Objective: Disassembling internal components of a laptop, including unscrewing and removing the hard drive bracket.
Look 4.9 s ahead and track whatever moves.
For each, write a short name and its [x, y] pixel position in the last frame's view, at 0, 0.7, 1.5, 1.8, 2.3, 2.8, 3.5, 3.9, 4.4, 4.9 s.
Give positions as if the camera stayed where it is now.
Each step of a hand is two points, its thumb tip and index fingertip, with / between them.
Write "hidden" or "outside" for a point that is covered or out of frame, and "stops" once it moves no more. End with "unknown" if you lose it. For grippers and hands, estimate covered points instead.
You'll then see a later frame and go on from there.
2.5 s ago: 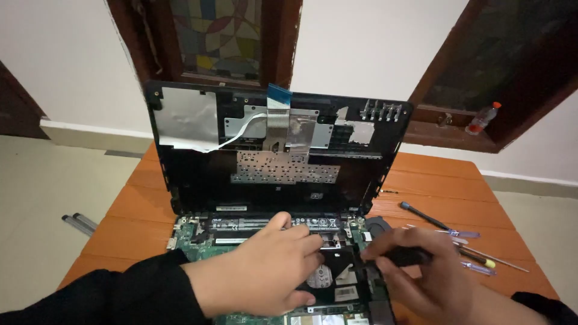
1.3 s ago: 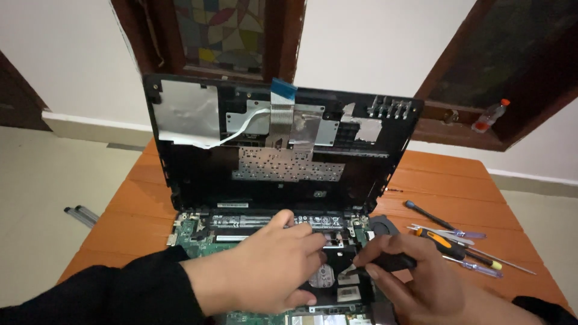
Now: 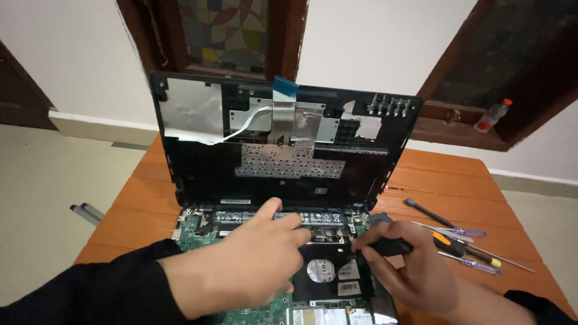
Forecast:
black-handled screwdriver: [381, 247] [377, 221] [359, 277] [353, 287] [364, 271] [368, 279] [356, 297] [364, 289] [367, 291] [376, 292]
left hand: [290, 293]/[280, 273] [295, 290]/[304, 280] [287, 311]/[299, 300] [294, 321]/[290, 309] [293, 322]/[288, 305] [290, 318]/[286, 306] [288, 315]/[286, 304] [288, 318]/[288, 303] [288, 317]/[287, 302] [287, 312]/[286, 297]
right hand: [370, 254]/[386, 233] [375, 226]/[379, 200] [357, 293]/[356, 257] [370, 291]/[349, 255] [350, 290]/[359, 240] [364, 290]/[357, 242] [359, 303]/[349, 271] [387, 286]/[364, 267] [377, 309]/[376, 265] [390, 308]/[390, 273]

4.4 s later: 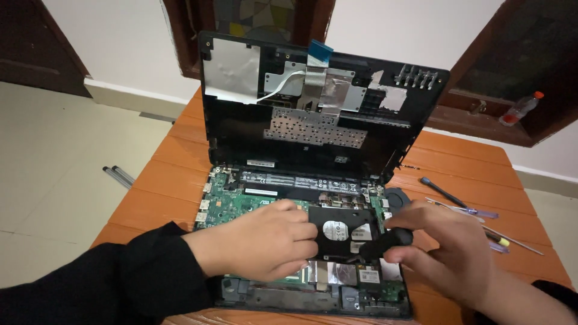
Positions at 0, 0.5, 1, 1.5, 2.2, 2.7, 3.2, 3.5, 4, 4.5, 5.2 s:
black-handled screwdriver: [381, 245] [388, 248] [377, 250] [379, 242] [388, 242] [379, 241] [396, 245] [382, 234] [410, 236] [390, 239] [388, 247]
right hand: [389, 258]/[390, 225] [400, 262]/[403, 234] [416, 242]/[381, 242] [401, 243]/[378, 228] [396, 255]/[396, 225] [402, 237]/[371, 214] [408, 271]/[410, 240] [396, 232]/[371, 201] [429, 237]/[417, 212] [392, 249]/[380, 229] [406, 248]/[385, 234]

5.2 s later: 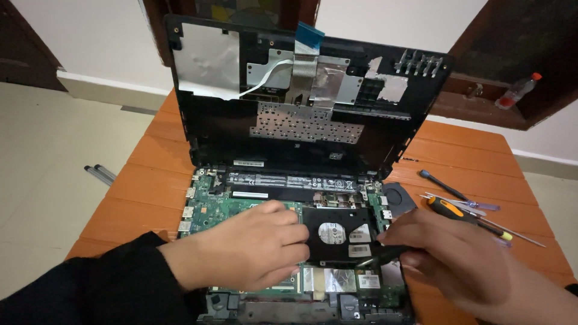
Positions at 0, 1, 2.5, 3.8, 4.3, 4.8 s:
left hand: [298, 270]/[295, 259] [298, 271]/[297, 259] [297, 271]/[298, 259] [297, 271]/[294, 260] [299, 269]/[292, 261] [342, 248]/[359, 224]
right hand: [409, 256]/[386, 240] [398, 260]/[406, 256] [409, 254]/[387, 231] [407, 261]/[382, 236] [381, 266]/[404, 226] [349, 273]/[378, 222]

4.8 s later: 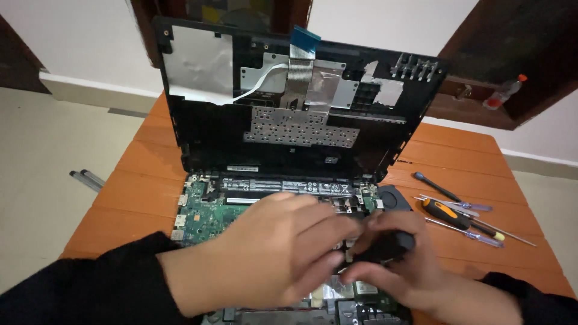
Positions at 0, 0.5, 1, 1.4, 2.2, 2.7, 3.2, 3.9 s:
black-handled screwdriver: [383, 249] [382, 244] [381, 239] hidden hidden hidden hidden [387, 236]
left hand: [340, 257]/[356, 232] [370, 258]/[384, 239] [382, 254]/[379, 235] [359, 260]/[380, 262] [352, 269]/[366, 269] [367, 272]/[408, 284] [349, 273]/[383, 277] [375, 248]/[403, 225]
right hand: [346, 280]/[375, 228] [365, 269]/[396, 271] [357, 262]/[356, 245] [353, 265]/[366, 264] [345, 267]/[366, 268] [348, 264]/[360, 258] [342, 264]/[345, 247] [367, 258]/[353, 228]

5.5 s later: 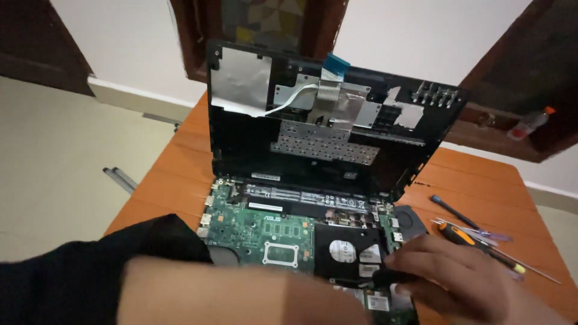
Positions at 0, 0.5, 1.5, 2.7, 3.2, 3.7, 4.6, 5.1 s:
black-handled screwdriver: [385, 278] [400, 271] [397, 259] [402, 283] [396, 274] [389, 264] hidden hidden
right hand: [402, 293]/[387, 260] [403, 285]/[400, 244] [417, 264]/[386, 236] [368, 296]/[370, 290] unknown

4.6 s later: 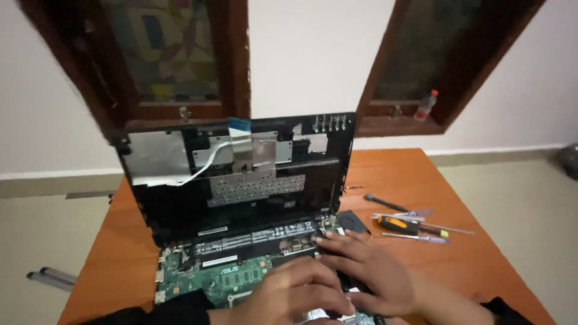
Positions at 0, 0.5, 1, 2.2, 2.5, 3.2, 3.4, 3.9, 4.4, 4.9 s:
left hand: [344, 318]/[350, 310] outside/[346, 315] outside outside outside outside outside outside outside outside
right hand: [347, 298]/[319, 259] [343, 298]/[316, 259] [414, 197]/[408, 173] [449, 193]/[454, 207] [449, 191]/[456, 206] stops

